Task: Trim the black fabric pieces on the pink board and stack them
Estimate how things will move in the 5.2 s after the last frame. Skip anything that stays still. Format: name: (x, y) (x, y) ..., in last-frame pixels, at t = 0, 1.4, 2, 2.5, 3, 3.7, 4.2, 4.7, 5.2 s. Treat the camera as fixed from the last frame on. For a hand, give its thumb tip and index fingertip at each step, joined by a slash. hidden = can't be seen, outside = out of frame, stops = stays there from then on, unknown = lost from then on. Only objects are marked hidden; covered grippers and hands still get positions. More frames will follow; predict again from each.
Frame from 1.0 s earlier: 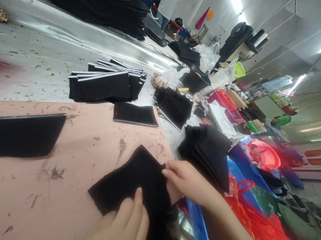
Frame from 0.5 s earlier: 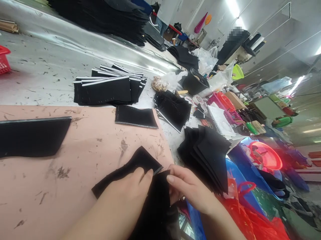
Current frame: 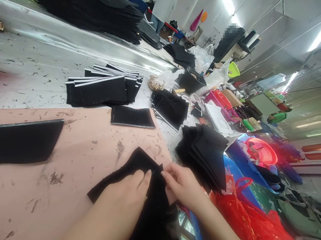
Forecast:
black curved fabric panel: (155, 207) (150, 230) outside outside outside outside outside outside (26, 222)
small black fabric piece: (123, 172) (123, 181) hidden hidden outside outside outside outside (3, 170)
long black taped fabric strip: (28, 141) (28, 141) (19, 144) outside outside outside outside outside (97, 238)
left hand: (131, 193)/(148, 174) outside/(135, 236) outside outside outside outside outside outside outside
right hand: (164, 172)/(167, 182) (172, 188)/(161, 176) unknown

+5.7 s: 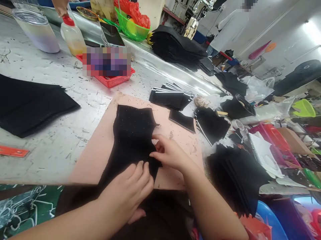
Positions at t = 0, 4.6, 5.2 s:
black curved fabric panel: (133, 139) (60, 100) (60, 100)
small black taped fabric piece: (182, 120) (172, 151) (168, 149)
black curved fabric panel: hidden (254, 171) (179, 194)
left hand: (146, 211)/(152, 176) (150, 168)/(157, 167) (137, 175)/(154, 172)
right hand: (152, 155)/(148, 139) (294, 175)/(284, 168) (167, 169)/(168, 171)

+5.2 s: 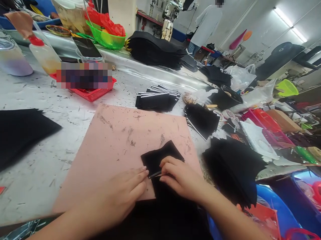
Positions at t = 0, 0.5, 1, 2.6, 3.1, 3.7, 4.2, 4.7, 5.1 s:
black curved fabric panel: (176, 203) (168, 207) (167, 207) (177, 198) (178, 193) stops
left hand: (129, 191)/(148, 183) (136, 196)/(151, 187) (137, 199)/(152, 184) unknown
right hand: (161, 178)/(162, 180) (160, 175)/(159, 178) (160, 174)/(160, 178) (180, 169)/(179, 171) (182, 164)/(183, 167) (182, 164)/(184, 167) (189, 162)/(190, 166) (187, 162)/(189, 169) (187, 160)/(191, 167)

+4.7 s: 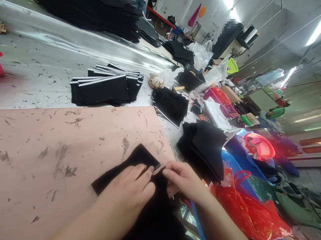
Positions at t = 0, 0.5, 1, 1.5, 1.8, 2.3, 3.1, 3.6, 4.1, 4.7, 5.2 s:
small black taped fabric piece: (126, 167) (126, 166) (126, 166) (128, 166) (127, 166) (122, 168) (124, 121) (133, 123) stops
black curved fabric panel: (158, 210) (158, 208) (158, 210) (153, 212) (151, 217) (144, 205) (141, 159) (147, 165) stops
long black taped fabric strip: (101, 91) (101, 91) (101, 91) (101, 91) (101, 91) (101, 91) (105, 96) outside outside outside outside
left hand: (141, 193)/(145, 192) (145, 197)/(148, 190) (143, 199)/(149, 187) (137, 211)/(137, 200) (140, 217)/(141, 201) (107, 235)/(120, 223) (85, 92)/(82, 92) outside outside outside outside
right hand: (161, 173)/(164, 181) (162, 166)/(166, 174) (161, 165)/(167, 173) (165, 189)/(153, 175) (155, 196)/(145, 179) (150, 167)/(147, 153) (134, 116)/(127, 108) outside outside outside outside

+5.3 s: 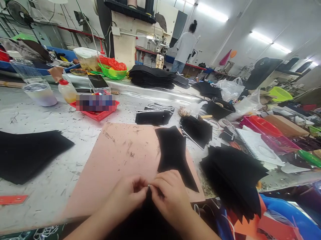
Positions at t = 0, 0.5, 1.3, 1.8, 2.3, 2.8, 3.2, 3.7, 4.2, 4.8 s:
small black taped fabric piece: (168, 133) (168, 133) (168, 134) (165, 139) (161, 142) (161, 142) (161, 142) (162, 140) (164, 140) (165, 140)
black curved fabric panel: (174, 157) (174, 157) (171, 159) (161, 164) (159, 167) (158, 167) (158, 167) (160, 163) stops
long black taped fabric strip: (148, 210) (159, 200) (156, 196) (157, 198) (160, 205) (161, 206) (160, 206) (162, 202) (165, 199) (151, 191)
left hand: (149, 190)/(146, 193) (145, 183)/(142, 187) (131, 203)/(144, 196) (147, 222)/(144, 197) (147, 221)/(145, 197) (148, 228)/(144, 198) (148, 226)/(145, 198) (151, 226)/(147, 196) (159, 226)/(159, 188) outside/(173, 200)
right hand: (155, 183)/(151, 190) (191, 173)/(190, 181) (178, 168)/(173, 159) (165, 172)/(164, 157) (162, 174)/(160, 164) (161, 173)/(161, 162) (161, 174)/(161, 163) (165, 176)/(165, 163) (168, 178)/(167, 164) (176, 181)/(174, 170)

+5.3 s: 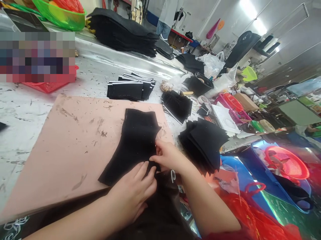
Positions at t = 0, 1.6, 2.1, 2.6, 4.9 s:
black curved fabric panel: (136, 141) hidden outside outside hidden
right hand: (151, 159)/(155, 153) (110, 105)/(108, 107) (164, 107)/(163, 103) (160, 110)/(157, 111) (200, 132)/(192, 132)

